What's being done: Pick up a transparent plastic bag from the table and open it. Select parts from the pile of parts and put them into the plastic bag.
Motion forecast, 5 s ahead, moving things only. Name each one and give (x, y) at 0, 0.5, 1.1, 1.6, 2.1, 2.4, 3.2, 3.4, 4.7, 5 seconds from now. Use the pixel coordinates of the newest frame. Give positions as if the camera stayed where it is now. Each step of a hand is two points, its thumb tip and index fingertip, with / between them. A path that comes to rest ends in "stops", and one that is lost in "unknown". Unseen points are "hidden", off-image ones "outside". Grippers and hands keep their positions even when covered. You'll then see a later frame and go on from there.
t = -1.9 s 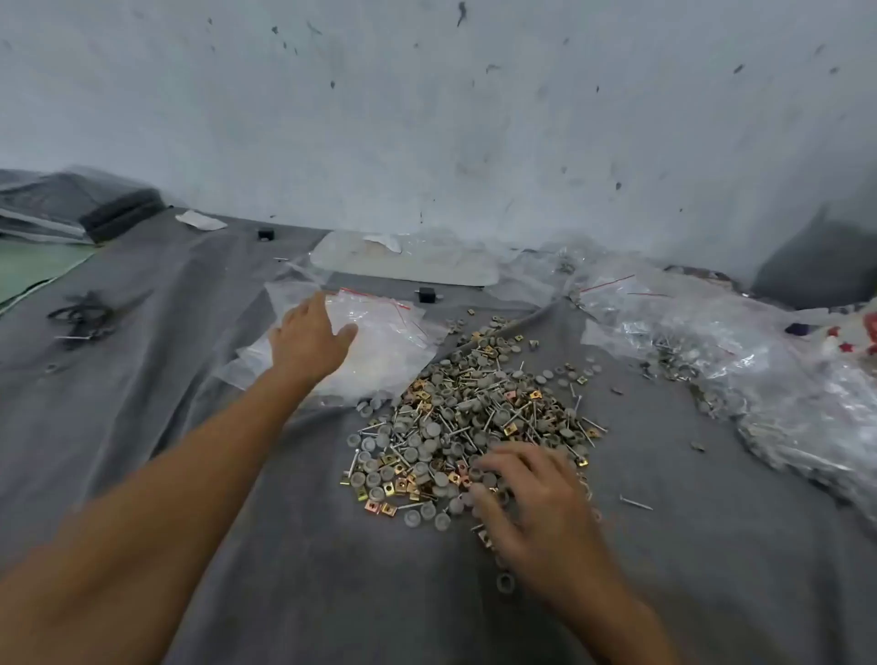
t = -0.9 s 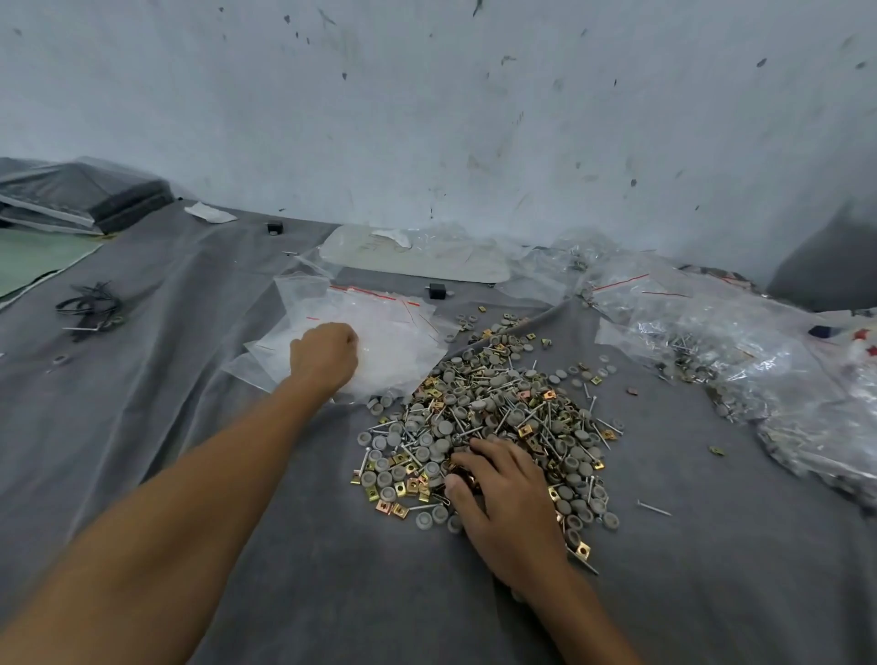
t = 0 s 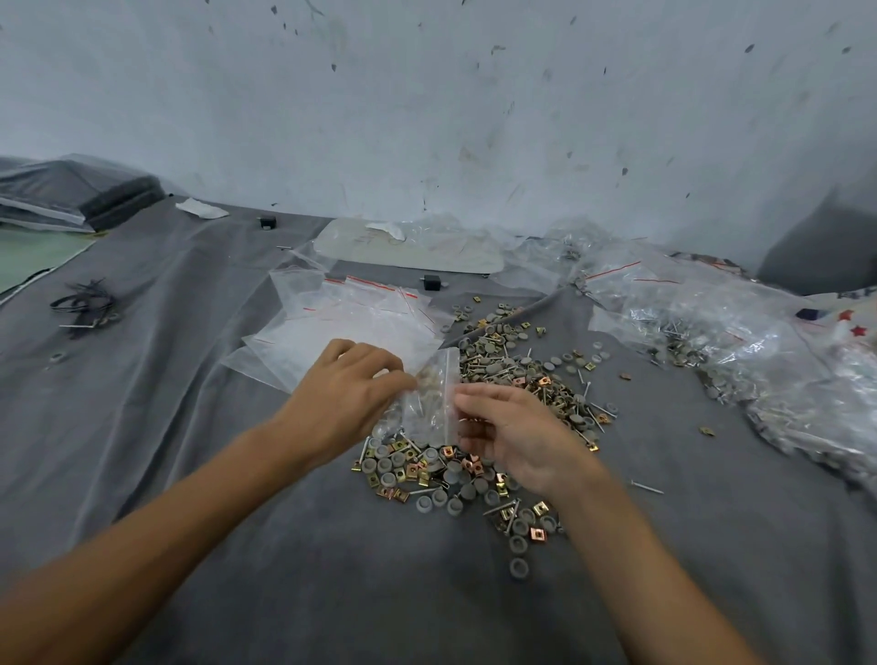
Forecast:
clear zip bag with red seal: (415, 402) (427, 408) (429, 415) (422, 409) (424, 408) (419, 402) (423, 415) (421, 410) (425, 400) (422, 396)
left hand: (396, 388)/(409, 380) (428, 400)/(429, 399) (430, 378)/(444, 367) (416, 373)/(432, 360) (418, 381)/(434, 362) (411, 378)/(432, 353) (417, 379)/(433, 354) (416, 381)/(434, 354) (411, 377)/(433, 352) (407, 376)/(433, 353)
right hand: (453, 402)/(444, 398) (449, 402)/(456, 419) (444, 388)/(444, 397) (475, 407)/(487, 372) (482, 390)/(487, 384) (433, 386)/(435, 363) (452, 381)/(445, 366) (431, 396)/(425, 375) (487, 363)/(472, 354) (500, 369)/(489, 360)

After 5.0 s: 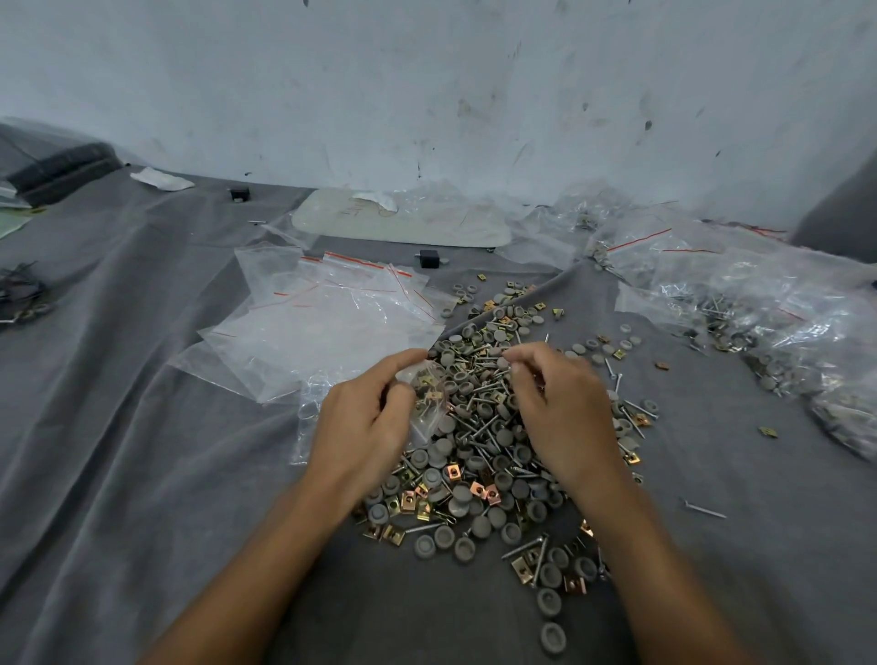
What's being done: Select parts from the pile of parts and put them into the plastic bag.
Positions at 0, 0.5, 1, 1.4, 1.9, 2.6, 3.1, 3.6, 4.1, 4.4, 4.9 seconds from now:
clear zip bag with red seal: (419, 404) (418, 405) (405, 394) (404, 394) (409, 403) (419, 411) (416, 407) (413, 403) (418, 410) (400, 392) (400, 396)
left hand: (399, 379)/(432, 347) (399, 379)/(426, 346) (379, 372)/(399, 333) (381, 374)/(403, 337) (387, 375)/(412, 344) (403, 379)/(432, 352) (395, 378)/(424, 348) (388, 378)/(417, 346) (398, 376)/(427, 346) (372, 367)/(397, 331) (373, 369)/(399, 336)
right hand: (517, 364)/(502, 354) (484, 366)/(475, 366) (429, 438)/(435, 412) (437, 438)/(434, 408) (439, 437)/(439, 413) (441, 388)/(440, 375) (454, 377)/(453, 364) (441, 427)/(443, 419) (452, 392)/(446, 366) (425, 458)/(429, 456) (409, 501)/(405, 449)

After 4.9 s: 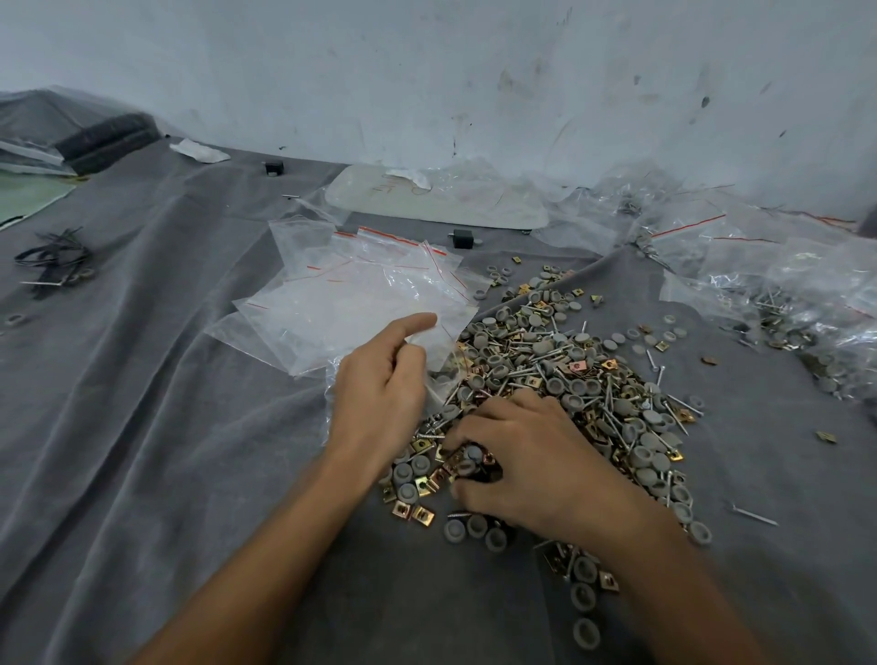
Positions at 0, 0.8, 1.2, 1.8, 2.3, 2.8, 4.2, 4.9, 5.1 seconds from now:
clear zip bag with red seal: (434, 376) (437, 378) (444, 381) (453, 392) (456, 391) (455, 392) (444, 377) stops
small bunch of brass clips: hidden hidden (514, 371) (479, 373) (473, 372) (463, 365) hidden hidden hidden
left hand: (408, 347)/(435, 314) (410, 348)/(440, 315) (414, 350)/(448, 319) (432, 357)/(467, 329) (433, 359)/(468, 327) (434, 360)/(467, 329) (419, 347)/(449, 314) (410, 348)/(442, 316) (412, 351)/(444, 317)
right hand: (440, 483)/(436, 431) (457, 442)/(459, 447) (526, 350)/(506, 359) (492, 377)/(479, 361) (481, 378)/(481, 358) (475, 376)/(481, 363) (499, 360)/(501, 344) (424, 469)/(424, 444) (424, 483)/(431, 453)

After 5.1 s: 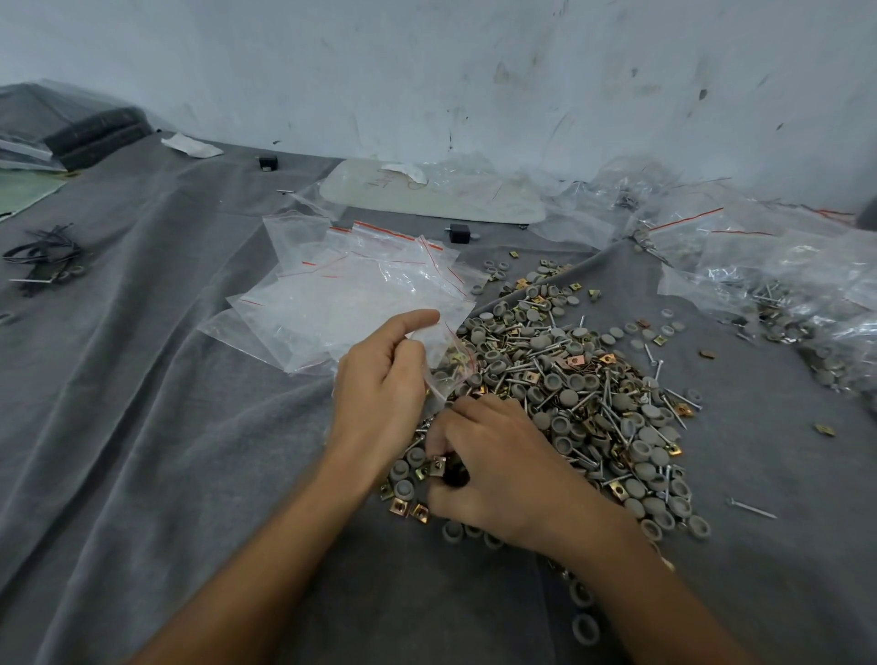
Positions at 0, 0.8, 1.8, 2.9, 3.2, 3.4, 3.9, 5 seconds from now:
clear zip bag with red seal: (437, 367) (438, 367) (441, 370) (410, 366) (300, 345) (281, 359) (268, 335) (404, 355)
small bunch of brass clips: (437, 468) (498, 354) (494, 354) hidden hidden hidden hidden hidden
left hand: (409, 347)/(441, 312) (408, 343)/(440, 308) (411, 345)/(445, 311) (381, 337)/(416, 301) (306, 294)/(299, 296) (250, 308)/(229, 329) (257, 302)/(253, 286) (390, 344)/(422, 306)
right hand: (422, 479)/(428, 449) (494, 371)/(487, 336) (485, 374)/(501, 352) (430, 437)/(434, 420) (452, 408)/(453, 414) (466, 395)/(469, 401) (491, 356)/(495, 378) (489, 406)/(527, 401)

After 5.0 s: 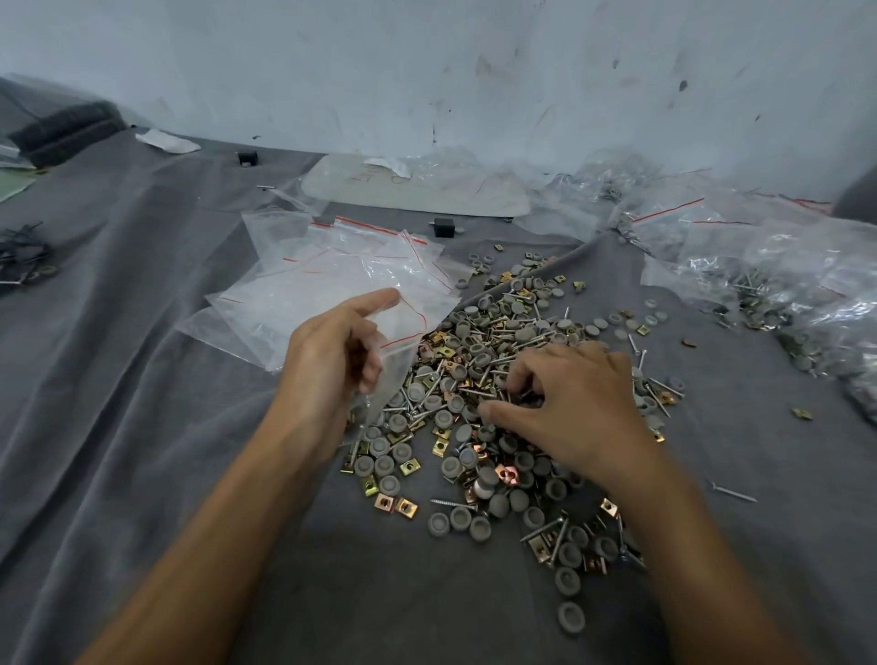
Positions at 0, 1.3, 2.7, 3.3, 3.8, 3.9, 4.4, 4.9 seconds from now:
clear zip bag with red seal: (386, 350) (403, 362) (419, 369) (428, 392) (423, 370) stops
small bunch of silver screws: hidden (519, 345) (523, 395) (455, 367) hidden hidden hidden hidden
left hand: (371, 339)/(404, 299) (390, 351)/(426, 311) (406, 357)/(440, 317) (423, 371)/(464, 336) (413, 359)/(446, 318) stops
right hand: (473, 399)/(511, 393) (516, 347)/(510, 336) (514, 400)/(513, 396) (461, 371)/(463, 345) (501, 404)/(514, 401) (490, 407)/(509, 406) (491, 406)/(498, 398) (496, 386)/(505, 392)

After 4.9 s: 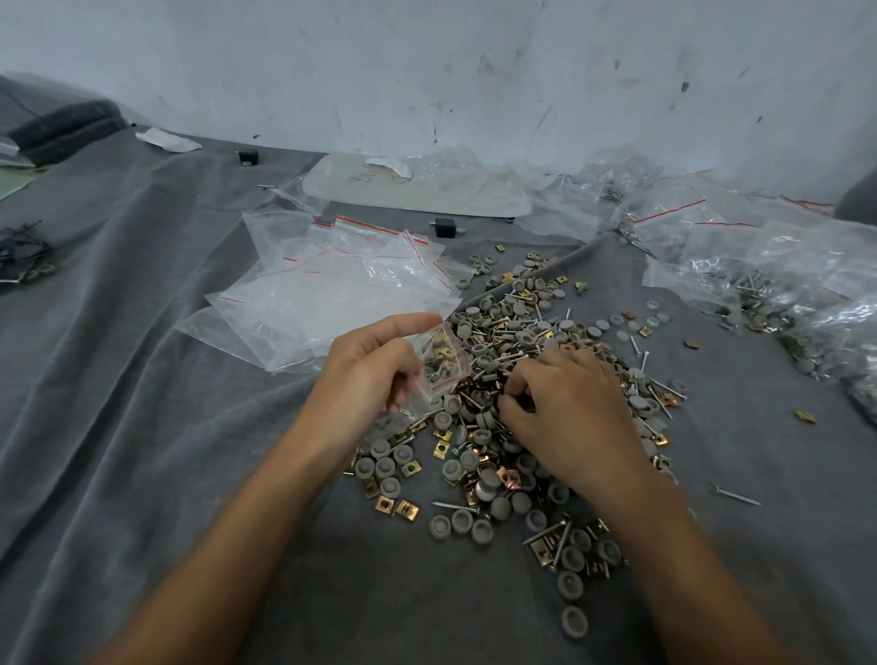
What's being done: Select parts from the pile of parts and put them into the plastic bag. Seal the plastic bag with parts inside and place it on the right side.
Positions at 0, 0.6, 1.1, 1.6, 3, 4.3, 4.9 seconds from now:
clear zip bag with red seal: (430, 373) (432, 378) (436, 386) (439, 402) (488, 367) hidden hidden
small bunch of silver screws: hidden (518, 348) (481, 353) hidden hidden hidden hidden
left hand: (415, 360)/(450, 323) (420, 365)/(457, 326) (425, 368)/(465, 330) (442, 379)/(475, 348) (488, 312)/(484, 327) unknown
right hand: (498, 387)/(507, 394) (527, 330)/(523, 340) (503, 350)/(485, 334) (465, 399)/(440, 385) (480, 334)/(478, 312) unknown

